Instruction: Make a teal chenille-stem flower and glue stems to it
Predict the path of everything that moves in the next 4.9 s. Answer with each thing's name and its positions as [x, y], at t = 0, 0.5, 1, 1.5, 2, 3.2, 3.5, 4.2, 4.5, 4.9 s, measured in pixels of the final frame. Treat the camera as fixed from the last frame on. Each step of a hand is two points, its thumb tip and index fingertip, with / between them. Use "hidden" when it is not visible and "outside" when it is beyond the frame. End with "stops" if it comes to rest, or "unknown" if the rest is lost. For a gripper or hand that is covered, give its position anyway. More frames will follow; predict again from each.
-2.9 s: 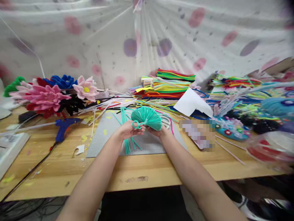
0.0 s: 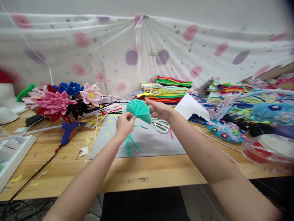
teal chenille-stem flower: [139, 110] [138, 107] [131, 112] [136, 119] [142, 129] [138, 135] [138, 135] [138, 132] [141, 134] [142, 128]
left hand: [136, 118]/[135, 119] [137, 117]/[135, 118] [130, 119]/[129, 120] [134, 125]/[134, 126] [133, 122]/[134, 115] [142, 119]/[139, 114] [145, 123]/[141, 115] [142, 119]/[143, 121] [144, 121]/[142, 122] [140, 115]/[139, 117]
right hand: [142, 102]/[140, 106] [137, 113]/[137, 111] [136, 106]/[133, 110] [135, 120]/[133, 118] [142, 124]/[137, 118] [138, 116]/[141, 117] [136, 113]/[140, 115] [137, 114]/[143, 115] [136, 116]/[141, 116] [142, 120]/[145, 117]

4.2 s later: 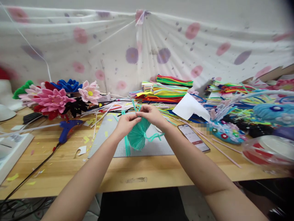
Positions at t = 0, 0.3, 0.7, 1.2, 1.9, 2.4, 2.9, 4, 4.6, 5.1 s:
teal chenille-stem flower: [138, 132] [140, 133] [142, 127] [144, 126] [144, 128] [144, 125] [138, 119] [140, 134] stops
left hand: [142, 119]/[143, 121] [144, 120]/[142, 122] [140, 114]/[139, 116] [136, 114]/[134, 122] [134, 115]/[135, 119] [133, 116]/[133, 114] [127, 107]/[130, 106] [138, 119]/[136, 119] stops
right hand: [136, 114]/[142, 115] [135, 115]/[141, 116] [142, 119]/[144, 116] [139, 117]/[141, 114] [138, 124]/[138, 116] [138, 122]/[138, 115] [142, 112]/[139, 107] [141, 125]/[136, 120] [139, 120]/[138, 120] [137, 123]/[136, 121]

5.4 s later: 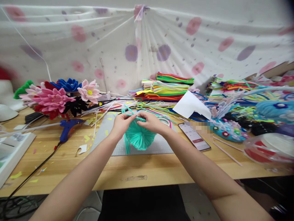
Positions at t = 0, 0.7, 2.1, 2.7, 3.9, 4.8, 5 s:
teal chenille-stem flower: [140, 133] [139, 131] [139, 135] [144, 134] [150, 140] [148, 124] [138, 128]
left hand: [138, 116]/[136, 117] [136, 111]/[132, 113] [131, 123]/[136, 121] [133, 123]/[138, 124] [135, 130]/[135, 132] [133, 122]/[133, 121] [135, 117]/[134, 118]
right hand: [138, 122]/[135, 120] [135, 116]/[135, 117] [133, 127]/[133, 126] [138, 125]/[137, 125] [143, 133]/[137, 131] [133, 122]/[130, 121] [137, 119]/[135, 112]

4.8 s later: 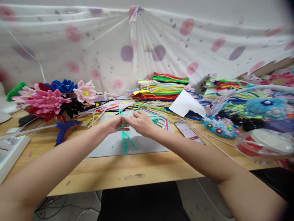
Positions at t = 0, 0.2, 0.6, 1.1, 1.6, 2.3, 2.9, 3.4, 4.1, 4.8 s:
teal chenille-stem flower: [145, 123] [135, 127] [138, 128] [140, 126] [142, 127] [137, 130] [137, 133] [135, 135] stops
left hand: [130, 122]/[130, 121] [132, 117]/[131, 117] [134, 124]/[136, 127] [128, 125]/[130, 127] [130, 121]/[131, 122] [134, 117]/[130, 118] [138, 119]/[135, 121] [134, 121]/[134, 123] [135, 121]/[132, 124] [139, 122]/[134, 123]
right hand: [130, 121]/[127, 120] [134, 118]/[131, 112] [138, 130]/[129, 115] [134, 127]/[135, 125] [134, 125]/[135, 121] [134, 124]/[135, 124] [135, 124]/[138, 123] [136, 125]/[137, 117] [138, 126]/[137, 118] [137, 133]/[135, 122]

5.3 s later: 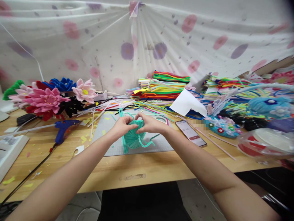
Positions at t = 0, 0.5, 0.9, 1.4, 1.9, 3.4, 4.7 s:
teal chenille-stem flower: [135, 133] [130, 106] [132, 108] [128, 114] [122, 115] [127, 116] [125, 117]
left hand: [140, 127]/[133, 125] [133, 117]/[134, 119] [132, 121]/[130, 116] [134, 124]/[132, 122] [131, 123]/[127, 121] [138, 127]/[136, 123] [131, 131]/[128, 128]
right hand: [137, 133]/[135, 121] [138, 122]/[136, 107] [139, 123]/[137, 113] [140, 129]/[135, 120] [133, 132]/[134, 131] [146, 119]/[146, 117] [126, 124]/[130, 116]

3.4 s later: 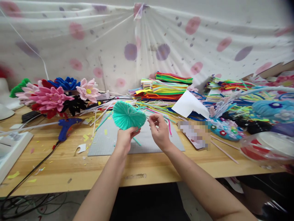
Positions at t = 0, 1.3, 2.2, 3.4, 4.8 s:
teal chenille-stem flower: [129, 116] [128, 116] [130, 106] [134, 113] [129, 121]
left hand: [139, 127]/[137, 123] [133, 130]/[130, 127] unknown
right hand: [148, 119]/[148, 117] [129, 123]/[132, 116] [134, 109]/[137, 105] [134, 117]/[143, 109] [132, 121]/[131, 119]

